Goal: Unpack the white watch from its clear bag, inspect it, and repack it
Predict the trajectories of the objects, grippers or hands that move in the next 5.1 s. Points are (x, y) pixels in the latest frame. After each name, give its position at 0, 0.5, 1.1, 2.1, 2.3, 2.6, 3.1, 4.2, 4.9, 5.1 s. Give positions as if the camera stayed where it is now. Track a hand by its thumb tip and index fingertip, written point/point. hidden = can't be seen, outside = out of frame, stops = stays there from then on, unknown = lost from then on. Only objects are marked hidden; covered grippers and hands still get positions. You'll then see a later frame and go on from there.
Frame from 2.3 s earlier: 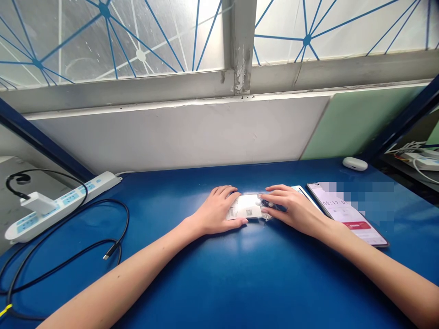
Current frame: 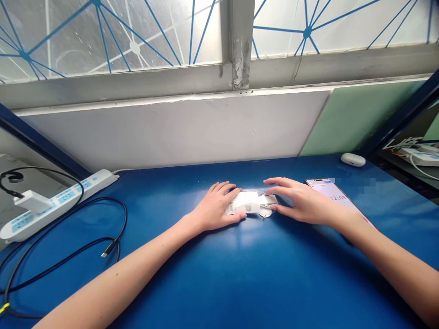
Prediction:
white wristwatch: (268, 199) (270, 201) (267, 197) (278, 174) (269, 184) (267, 199) (254, 176) (248, 185) stops
clear plastic bag with white label: (248, 203) (248, 204) (247, 203) (249, 204) (236, 200) stops
left hand: (245, 217)/(244, 192) (243, 217)/(242, 194) (243, 216)/(241, 194) (243, 212)/(241, 186) (236, 196)/(235, 176) (255, 210)/(263, 199) (260, 191)/(268, 200) (257, 191)/(267, 207) (255, 188)/(270, 209) (254, 188)/(268, 208)
right hand: (273, 206)/(266, 197) (267, 208)/(265, 202) (269, 203)/(262, 198) (286, 179)/(277, 170) (276, 190)/(266, 181) (267, 205)/(262, 195) (246, 154)/(239, 170) (241, 162)/(223, 167) (243, 157)/(224, 164) (243, 157)/(223, 163)

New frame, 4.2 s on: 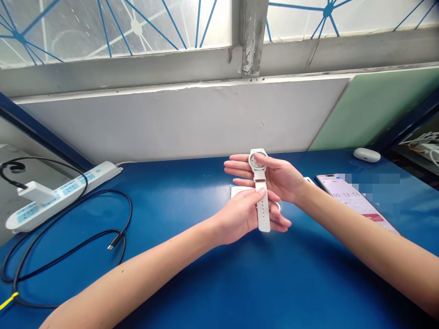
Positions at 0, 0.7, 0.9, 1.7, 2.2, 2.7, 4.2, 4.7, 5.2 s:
white wristwatch: (260, 178) (260, 175) (259, 175) (260, 169) (261, 172) (265, 177) (250, 162) (250, 171) (258, 179)
left hand: (270, 185)/(281, 202) (267, 182)/(283, 204) (265, 182)/(280, 203) (271, 190)/(276, 190) (266, 180)/(278, 192) (286, 196)/(293, 207) (254, 172)/(260, 172) (266, 181)/(271, 191) (275, 187)/(277, 205)
right hand: (252, 154)/(233, 159) (254, 149)/(233, 155) (255, 149)/(232, 155) (262, 145)/(242, 149) (252, 150)/(239, 156) (253, 152)/(233, 164) (251, 155)/(247, 155) (249, 152)/(243, 160) (258, 139)/(235, 159)

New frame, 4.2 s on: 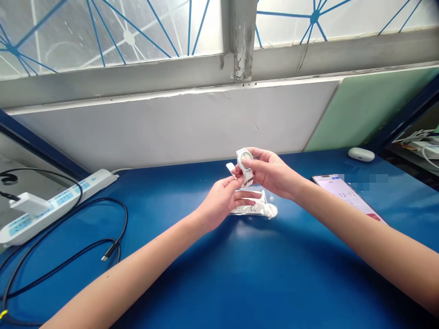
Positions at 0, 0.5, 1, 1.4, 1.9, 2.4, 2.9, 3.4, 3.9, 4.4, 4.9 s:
white wristwatch: (244, 166) (244, 175) (252, 184) (254, 183) (251, 183) (250, 181) (257, 186) (261, 195) (266, 194) (272, 192) (275, 193)
left hand: (248, 176)/(255, 176) (260, 186)/(266, 195) (270, 191)/(273, 209) (270, 192)/(274, 213) (263, 186)/(272, 210) (258, 184)/(268, 202) (255, 196)/(257, 192) (267, 219)/(258, 178) (264, 220)/(258, 190) (260, 216)/(253, 193) (261, 215)/(255, 193)
right hand: (244, 160)/(240, 160) (242, 157)/(237, 165) (251, 144)/(229, 165) (249, 148)/(225, 168) (255, 140)/(224, 167) (255, 143)/(228, 165) (266, 191)/(260, 161) (277, 208)/(264, 193) (277, 205)/(268, 195) (282, 198)/(277, 190) (283, 199)/(278, 191)

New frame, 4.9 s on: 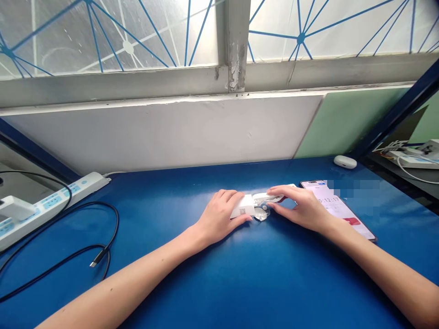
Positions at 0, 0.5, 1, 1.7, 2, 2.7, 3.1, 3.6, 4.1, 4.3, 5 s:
white wristwatch: (265, 198) (260, 203) (258, 206) hidden hidden hidden hidden hidden hidden hidden hidden
right hand: (272, 204)/(268, 196) (268, 208)/(259, 203) (272, 206)/(262, 204) (267, 223)/(256, 209) (261, 241)/(250, 213) (265, 216)/(253, 201) (262, 217)/(249, 206) (261, 217)/(247, 204) (259, 217)/(248, 204) (256, 225)/(247, 204) (255, 218)/(244, 205)

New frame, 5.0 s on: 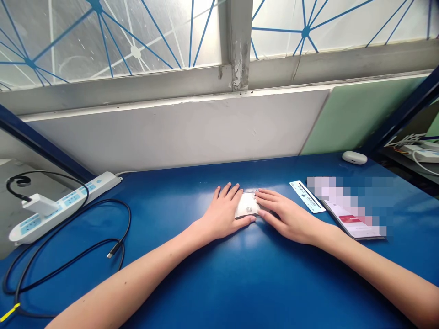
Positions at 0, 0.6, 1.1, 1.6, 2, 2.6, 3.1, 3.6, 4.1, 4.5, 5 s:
white wristwatch: hidden hidden (261, 184) (259, 196) (258, 202) stops
clear plastic bag with white label: (248, 204) (252, 204) (259, 188) (260, 201) (259, 206) stops
left hand: (256, 218)/(245, 192) (254, 215)/(248, 191) (246, 208)/(242, 180) (251, 219)/(245, 178) (254, 225)/(252, 190) (251, 215)/(244, 199) (256, 228)/(249, 189) (257, 229)/(248, 191) (254, 226)/(248, 189) (254, 225)/(249, 188) (256, 228)/(249, 189)
right hand: (260, 214)/(249, 202) (266, 198)/(252, 191) (279, 181)/(274, 180) (271, 184)/(263, 181) (270, 189)/(260, 183) (268, 221)/(258, 184) (271, 224)/(262, 181) unknown

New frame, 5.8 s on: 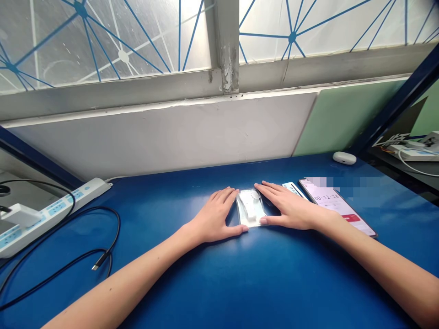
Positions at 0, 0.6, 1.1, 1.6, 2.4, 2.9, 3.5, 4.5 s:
left hand: (248, 232)/(242, 193) (248, 232)/(241, 192) (240, 221)/(243, 193) (233, 204)/(234, 193) (242, 216)/(235, 193) (238, 223)/(237, 193) stops
right hand: (262, 223)/(256, 186) (260, 221)/(255, 187) (259, 204)/(260, 192) (259, 211)/(271, 215) (263, 217)/(254, 190) (265, 217)/(254, 190) stops

